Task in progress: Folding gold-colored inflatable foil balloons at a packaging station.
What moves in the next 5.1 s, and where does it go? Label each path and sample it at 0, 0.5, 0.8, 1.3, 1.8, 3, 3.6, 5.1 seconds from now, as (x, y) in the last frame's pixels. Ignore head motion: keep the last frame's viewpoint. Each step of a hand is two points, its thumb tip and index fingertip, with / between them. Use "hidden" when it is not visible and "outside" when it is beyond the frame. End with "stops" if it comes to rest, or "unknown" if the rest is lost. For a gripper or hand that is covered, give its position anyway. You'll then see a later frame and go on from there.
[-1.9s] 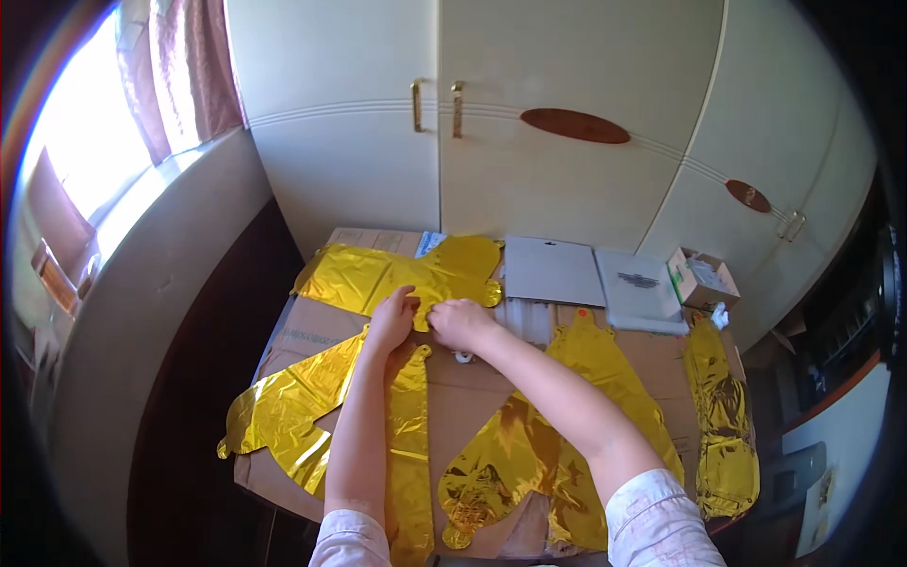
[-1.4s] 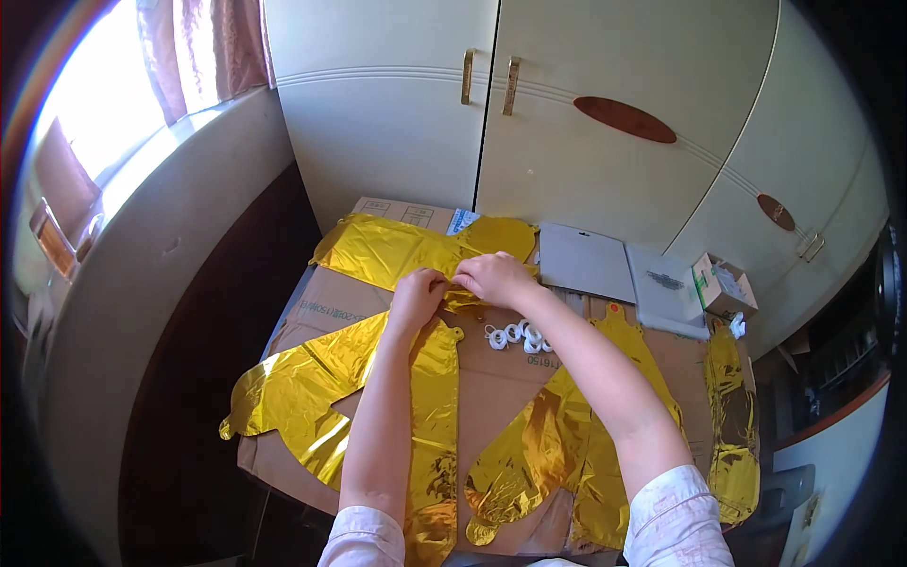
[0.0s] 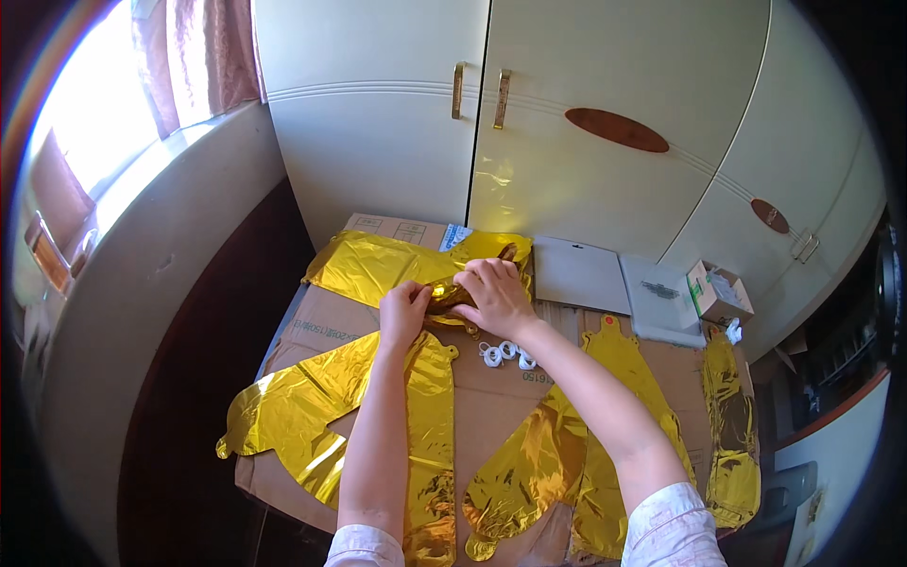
gold foil balloon: (475, 272) (472, 267) (479, 270) (471, 273) (464, 270) (464, 260) (76, 313) (736, 439)
left hand: (429, 289)/(424, 291) (424, 287)/(413, 296) (428, 288)/(416, 298) (422, 284)/(412, 298) (418, 278)/(412, 293) (410, 272)/(410, 277) (116, 421)/(105, 428) (623, 361)/(640, 345)
right hand: (456, 308)/(459, 275) (468, 311)/(464, 286) (467, 301)/(442, 292) (481, 301)/(475, 292) (476, 274)/(476, 270) (458, 318)/(467, 275) (448, 321)/(457, 275) (752, 517)/(754, 516)

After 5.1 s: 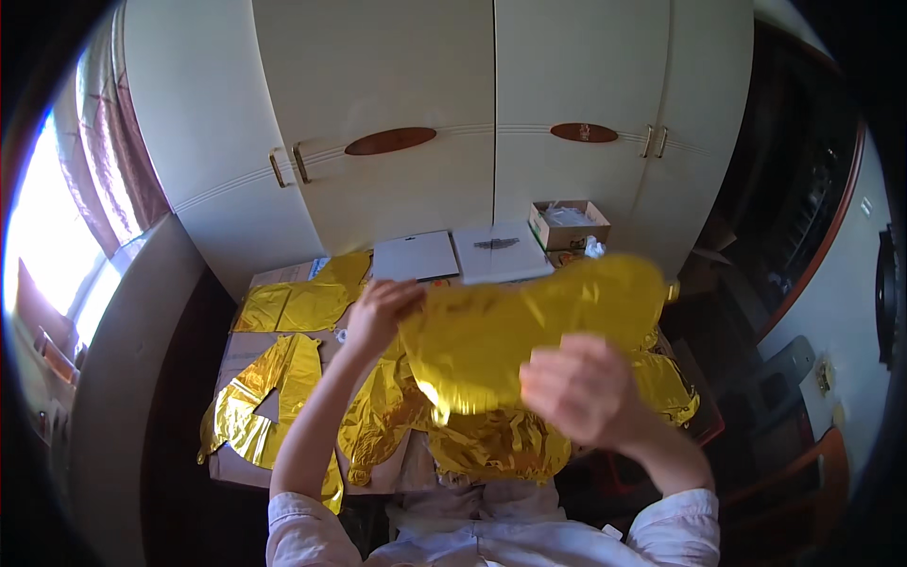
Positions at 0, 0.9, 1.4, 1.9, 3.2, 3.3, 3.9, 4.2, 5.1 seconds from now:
gold foil balloon: (517, 329) (483, 387) (474, 386) (470, 384) (481, 394) stops
left hand: (408, 304)/(417, 288) (429, 366)/(448, 344) (419, 404)/(407, 365) (418, 406)/(407, 367) (467, 396)/(467, 347) (467, 397)/(467, 350) (468, 396)/(467, 350) (470, 396)/(470, 350) (469, 398)/(456, 361)
right hand: (533, 391)/(525, 388) (502, 484)/(499, 468) (512, 478)/(509, 469) (504, 475)/(501, 468) (513, 353)/(528, 337) (511, 352)/(524, 340) (504, 351)/(514, 341) (515, 333)/(512, 338) (496, 389)/(486, 349)

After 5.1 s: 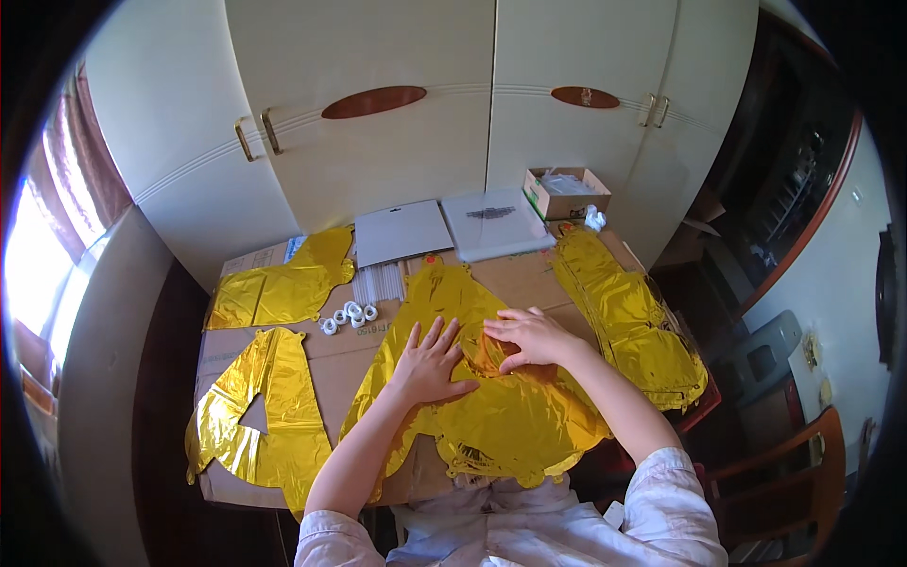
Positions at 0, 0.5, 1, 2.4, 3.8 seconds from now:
left hand: (474, 385)/(455, 344) (484, 350)/(480, 325) (488, 366)/(489, 330) stops
right hand: (501, 373)/(487, 329) (503, 375)/(485, 310) (500, 375)/(481, 308) (575, 469)/(567, 459) (543, 455)/(579, 421)

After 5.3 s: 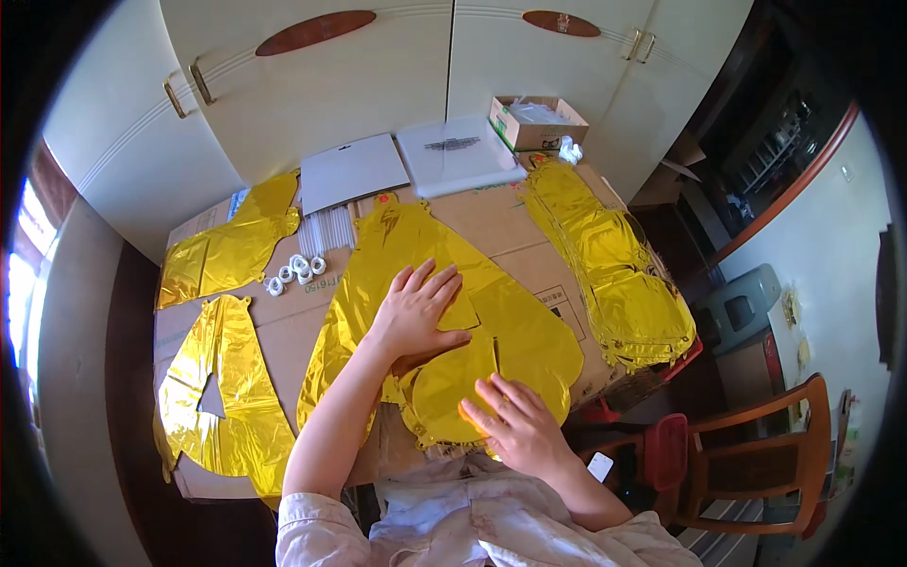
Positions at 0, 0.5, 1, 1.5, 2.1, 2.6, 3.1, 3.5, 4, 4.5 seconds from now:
gold foil balloon: hidden hidden hidden hidden hidden (527, 409) (506, 399) (511, 396) (488, 406) (484, 409)
right hand: (486, 433)/(467, 400) (488, 446)/(463, 422) (504, 382)/(494, 361) (502, 395)/(489, 353) (514, 422)/(486, 344) (553, 436)/(564, 427) (515, 443)/(531, 423) (508, 447)/(541, 398) (501, 450)/(498, 416) (512, 396)/(508, 371)

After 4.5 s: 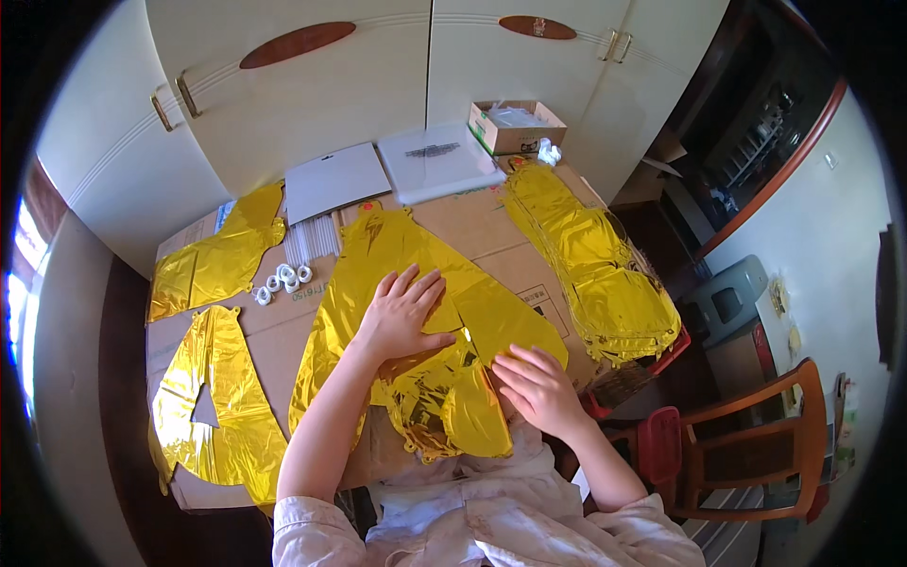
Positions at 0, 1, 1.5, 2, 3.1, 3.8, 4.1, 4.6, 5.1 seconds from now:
left hand: (453, 338)/(438, 278) (453, 339)/(440, 278) (454, 341)/(448, 288) (452, 396)/(470, 358) (455, 401)/(478, 360) (456, 399)/(481, 361) (456, 400)/(481, 362) (456, 405)/(479, 366) (456, 411)/(481, 373)
right hand: (500, 395)/(495, 370) (489, 400)/(485, 370) (490, 403)/(481, 369) (487, 402)/(477, 368) (510, 431)/(501, 425) (456, 311)/(448, 296) (451, 313)/(435, 275) (477, 336)/(467, 306) (498, 353)/(504, 314)

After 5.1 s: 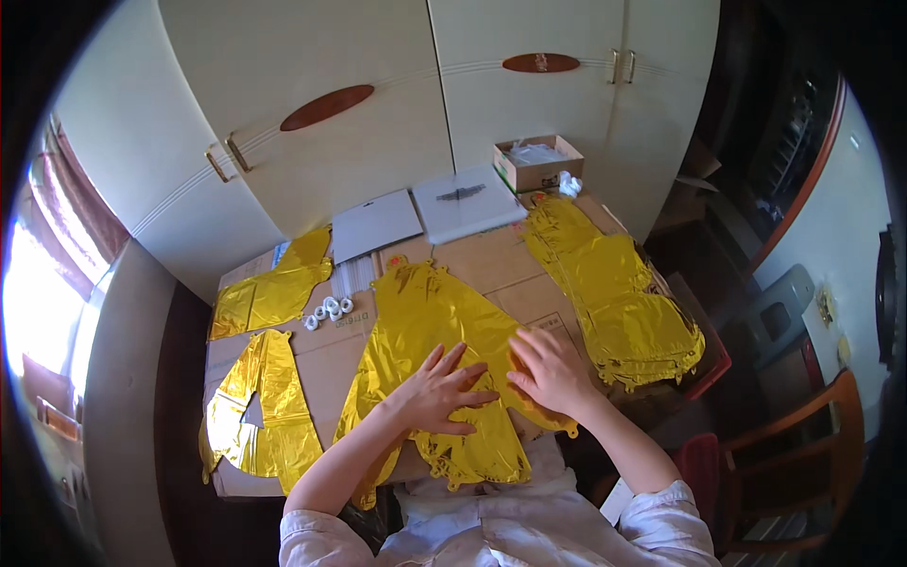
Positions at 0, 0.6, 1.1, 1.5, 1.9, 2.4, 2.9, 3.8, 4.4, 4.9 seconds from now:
left hand: (473, 427)/(497, 393) (474, 430)/(497, 398) (473, 432)/(496, 400) (463, 434)/(483, 394) (430, 395)/(435, 365) (443, 383)/(440, 347) (437, 388)/(450, 353) (488, 372)/(478, 327) (472, 344)/(464, 304) (459, 335)/(456, 307)
right hand: (514, 375)/(519, 339) (563, 407)/(580, 362) (554, 407)/(563, 395) (495, 437)/(498, 411) (462, 455)/(451, 439) (440, 460)/(434, 436) (495, 412)/(488, 390) (491, 421)/(484, 397) stops

